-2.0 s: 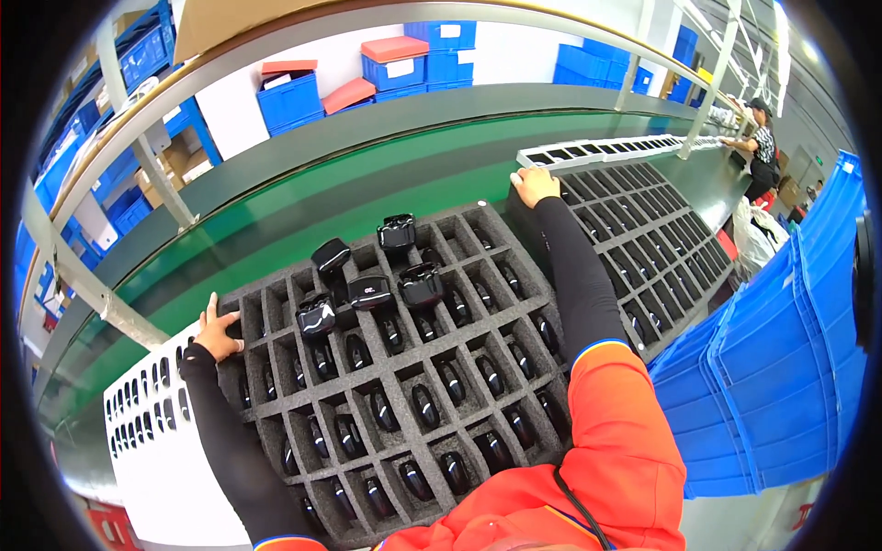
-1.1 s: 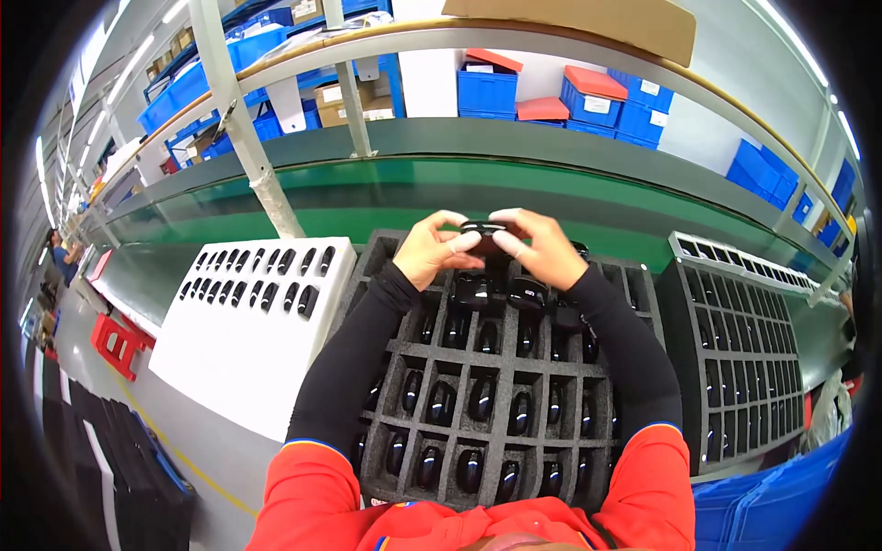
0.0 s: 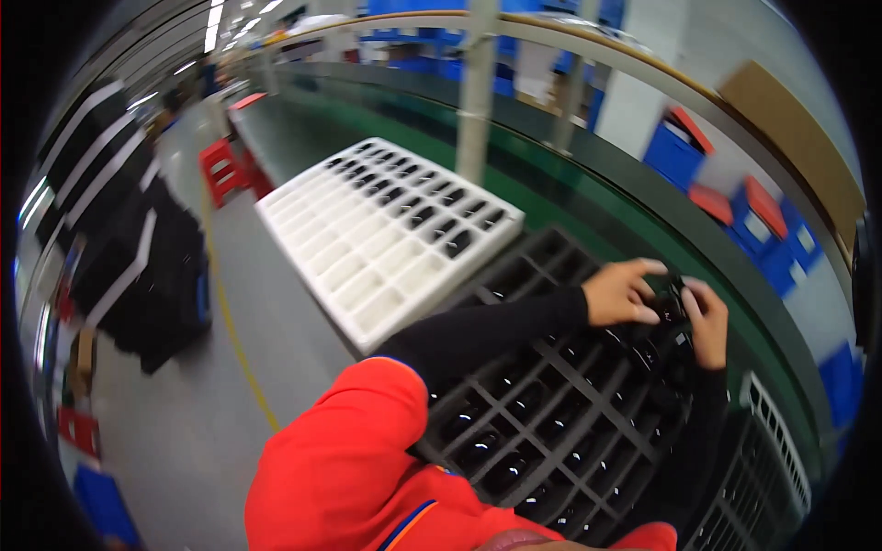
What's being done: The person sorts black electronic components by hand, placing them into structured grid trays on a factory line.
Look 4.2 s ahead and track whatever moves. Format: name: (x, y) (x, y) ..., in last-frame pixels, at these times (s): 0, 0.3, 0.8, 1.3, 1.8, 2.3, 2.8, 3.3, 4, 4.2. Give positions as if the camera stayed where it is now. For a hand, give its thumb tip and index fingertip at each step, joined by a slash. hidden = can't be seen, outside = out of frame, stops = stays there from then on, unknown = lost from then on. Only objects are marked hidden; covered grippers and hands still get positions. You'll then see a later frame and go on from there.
black earbud case: (667, 300) (722, 285) (747, 318) hidden hidden hidden (768, 427) (744, 327) (714, 319) hidden
left hand: (650, 319)/(661, 269) (633, 414)/(654, 395) (596, 444)/(614, 428) (626, 431)/(645, 422) outside outside outside (620, 483)/(629, 484) (625, 474)/(624, 478) (626, 472)/(624, 476)
right hand: (688, 292)/(684, 282) (732, 281)/(731, 276) (750, 333)/(750, 332) (778, 369)/(776, 364) (790, 394)/(789, 386) (791, 443)/(793, 433) (788, 418)/(790, 407) (754, 328)/(757, 324) (716, 301)/(720, 296) (685, 307)/(685, 312)

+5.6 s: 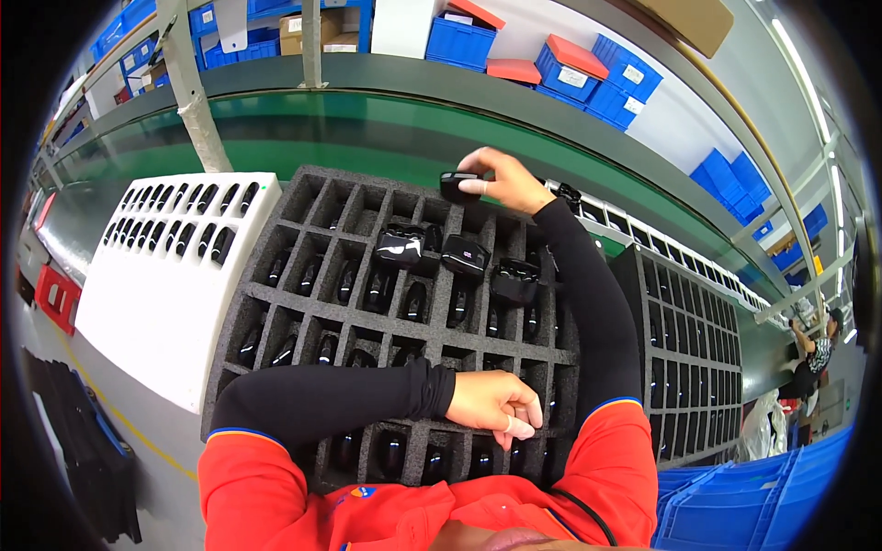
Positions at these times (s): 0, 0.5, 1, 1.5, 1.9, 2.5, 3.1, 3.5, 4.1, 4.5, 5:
black earbud case: (460, 185) (540, 154) (580, 200) (573, 192) stops
black earbud case: (400, 247) (400, 247) (410, 239) (453, 208) (520, 149) (589, 199) stops
black earbud case: (464, 255) (464, 255) (464, 255) (464, 255) (464, 255) (483, 233) (556, 163) (589, 207) (594, 203) (603, 197) (603, 197)
black earbud case: (515, 282) (515, 282) (515, 282) (515, 282) (515, 282) (515, 282) (515, 282) (527, 259) (520, 183) (616, 188) (635, 210)
black earbud case: hidden (444, 235) (444, 235) (444, 235) (444, 235) (444, 235) (444, 235) (444, 235) (435, 227) (430, 223) (522, 172)
left hand: (530, 429)/(533, 429) (403, 211)/(404, 203) (404, 222)/(408, 218) (435, 187)/(433, 182) (457, 212)/(448, 195) (481, 228)/(484, 206) (507, 277)/(504, 235) (515, 286)/(519, 249) (462, 213)/(457, 181) (434, 242)/(435, 218) (503, 148)/(493, 151)
right hand: (464, 186)/(466, 172) (552, 150)/(548, 140) (586, 188)/(584, 181) (463, 183)/(450, 184) (533, 140)/(529, 137) (584, 183)/(588, 176) (558, 147)/(553, 144) (589, 196)/(587, 193) (499, 163)/(489, 161) (615, 181)/(616, 178) (598, 182)/(599, 177)

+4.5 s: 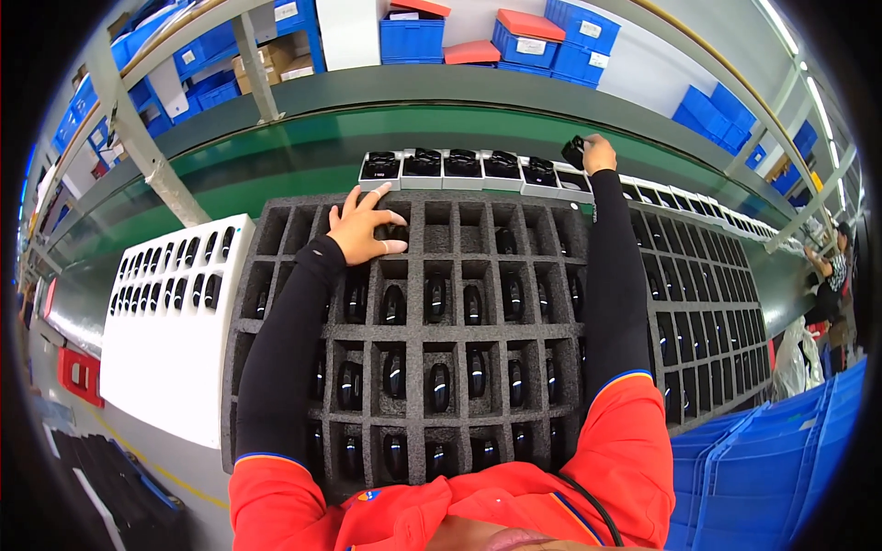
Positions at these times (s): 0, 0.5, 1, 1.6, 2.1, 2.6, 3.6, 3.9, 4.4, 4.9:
black earbud case: (575, 152) (416, 172) stops
black earbud case: (393, 233) (463, 164) (505, 149) (549, 138) (453, 171) stops
black earbud case: (506, 241) (506, 241) (506, 241) (506, 241) (529, 224) (487, 162) (576, 178) (551, 180) stops
black earbud case: (564, 244) (564, 244) (564, 244) (564, 244) (564, 244) (567, 244) (574, 245) (572, 216) (503, 155) (566, 159)
left hand: (404, 250)/(401, 225) (442, 142)/(434, 147) (482, 160)/(465, 135) (504, 221)/(495, 196) (528, 225)/(527, 207) (482, 169)/(460, 143) (569, 244)/(569, 224) (578, 223)/(571, 207) (507, 165)/(483, 141) (586, 275)/(585, 255)
right hand: (586, 142)/(587, 138) (567, 147)/(569, 141) (483, 126)/(483, 123) (543, 132)/(539, 125) (569, 149)/(569, 143) (481, 142)/(483, 141) (568, 166)/(570, 158) (551, 132)/(550, 130) (503, 140)/(505, 140) (571, 148)/(571, 143)

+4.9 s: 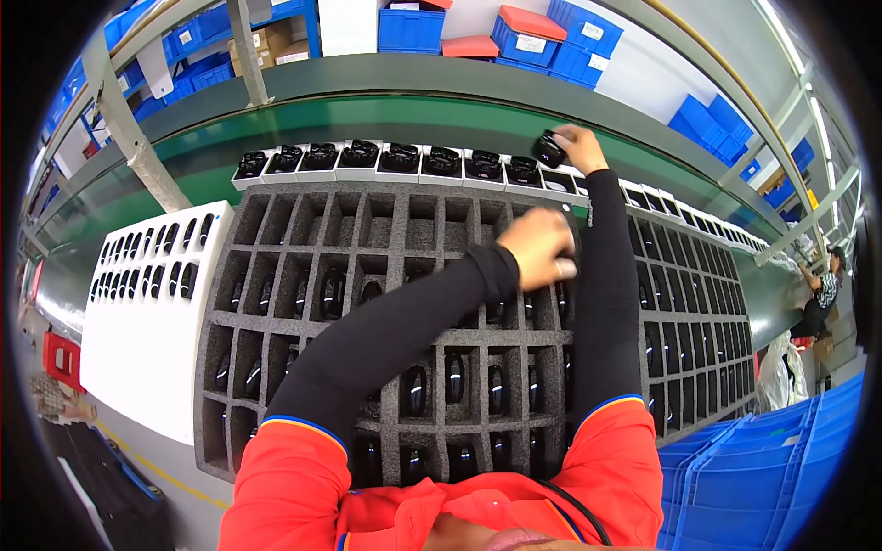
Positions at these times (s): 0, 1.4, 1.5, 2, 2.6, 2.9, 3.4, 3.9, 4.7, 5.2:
black earbud case: (549, 149) (510, 164) stops
black earbud case: (562, 299) (477, 134) (483, 137) (542, 167) stops
black earbud case: (492, 293) (492, 293) (492, 293) (492, 293) (514, 188) (483, 144) (474, 136) (527, 147) (419, 170) (419, 170)
black earbud case: (529, 307) (529, 307) (529, 307) (529, 307) (529, 307) (529, 307) (529, 307) (529, 307) (473, 154) (458, 151)
left hand: (566, 271)/(565, 250) (487, 143)/(460, 115) (492, 158)/(463, 117) (505, 297)/(510, 255) (507, 187)/(500, 186) (480, 147)/(463, 120) (471, 157)/(454, 122) (529, 265)/(527, 233) (483, 156)/(456, 134) (476, 169)/(444, 125)
right hand: (554, 139)/(555, 133) (488, 97)/(481, 95) (490, 119)/(483, 112) (543, 157)/(543, 147) (491, 107)/(483, 109) (476, 118)/(474, 120) (472, 113)/(476, 113) (530, 135)/(531, 132) (478, 127)/(476, 131) (473, 124)/(463, 123)

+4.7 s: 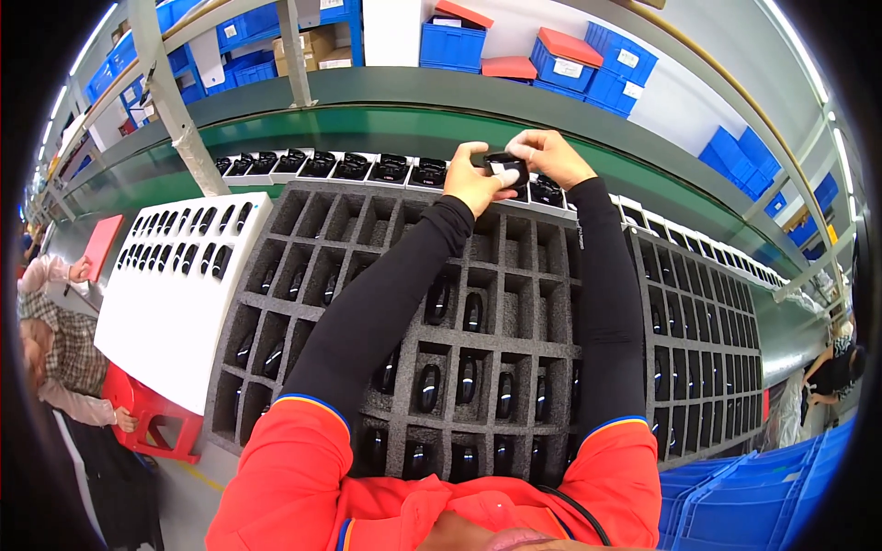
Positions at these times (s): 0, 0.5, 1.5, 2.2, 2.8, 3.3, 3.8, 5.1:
black earbud case: (473, 311) (473, 311) (448, 206) (396, 242) (551, 174) (386, 183) stops
black earbud case: hidden hidden (434, 298) (434, 298) (434, 298) (440, 268) (411, 186) (527, 162)
black earbud case: hidden hidden (390, 302) (390, 302) (390, 302) (390, 302) (390, 302) (397, 283)
left hand: (513, 173)/(491, 152) (506, 185)/(481, 142) (445, 197)/(431, 188) (452, 225)/(429, 187) (424, 298)/(429, 267) (439, 284)/(439, 256) (412, 199)/(399, 170) (409, 296)/(413, 267)
right hand: (511, 147)/(509, 151) (507, 144)/(498, 142) (464, 153)/(454, 158) (458, 198)/(452, 192) (563, 161)/(563, 154) (521, 151)/(519, 143) (416, 162)/(418, 162) (542, 155)/(541, 149)

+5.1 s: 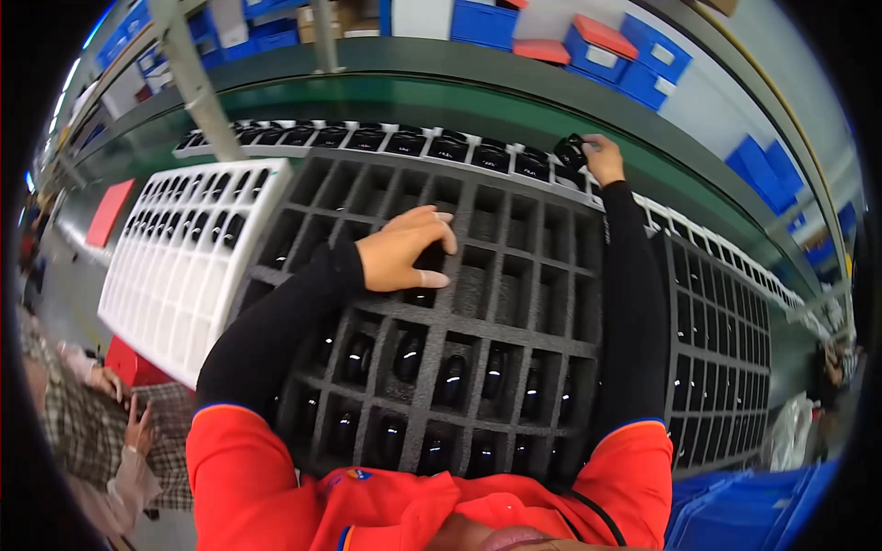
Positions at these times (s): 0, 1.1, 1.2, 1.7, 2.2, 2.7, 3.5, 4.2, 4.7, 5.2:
black earbud case: (571, 152) (515, 178) stops
black earbud case: (429, 269) (395, 200) (395, 193) (529, 143) (515, 177) (515, 177) (515, 177) (515, 177) (515, 177) hidden
black earbud case: hidden (375, 277) (375, 277) (375, 277) (363, 258) (389, 211) (542, 146) (514, 182) (514, 182) hidden
black earbud case: hidden hidden hidden hidden hidden hidden (320, 244) (337, 204) (371, 225) (472, 143)
left hand: (440, 285)/(448, 254) (416, 209)/(408, 162) (420, 203)/(412, 156) (395, 254)/(399, 226) (377, 265)/(386, 236) (393, 222)/(389, 179) (341, 246)/(338, 223) (329, 211)/(329, 191) (374, 258)/(369, 197) (330, 218)/(325, 180)
right hand: (585, 146)/(585, 140) (431, 166)/(432, 158) (434, 174)/(428, 161) (550, 136)/(548, 127) (564, 153)/(561, 140) (415, 188)/(405, 184) (554, 138)/(556, 129) (421, 184)/(412, 161) (387, 213)/(385, 199) (487, 131)/(485, 127)

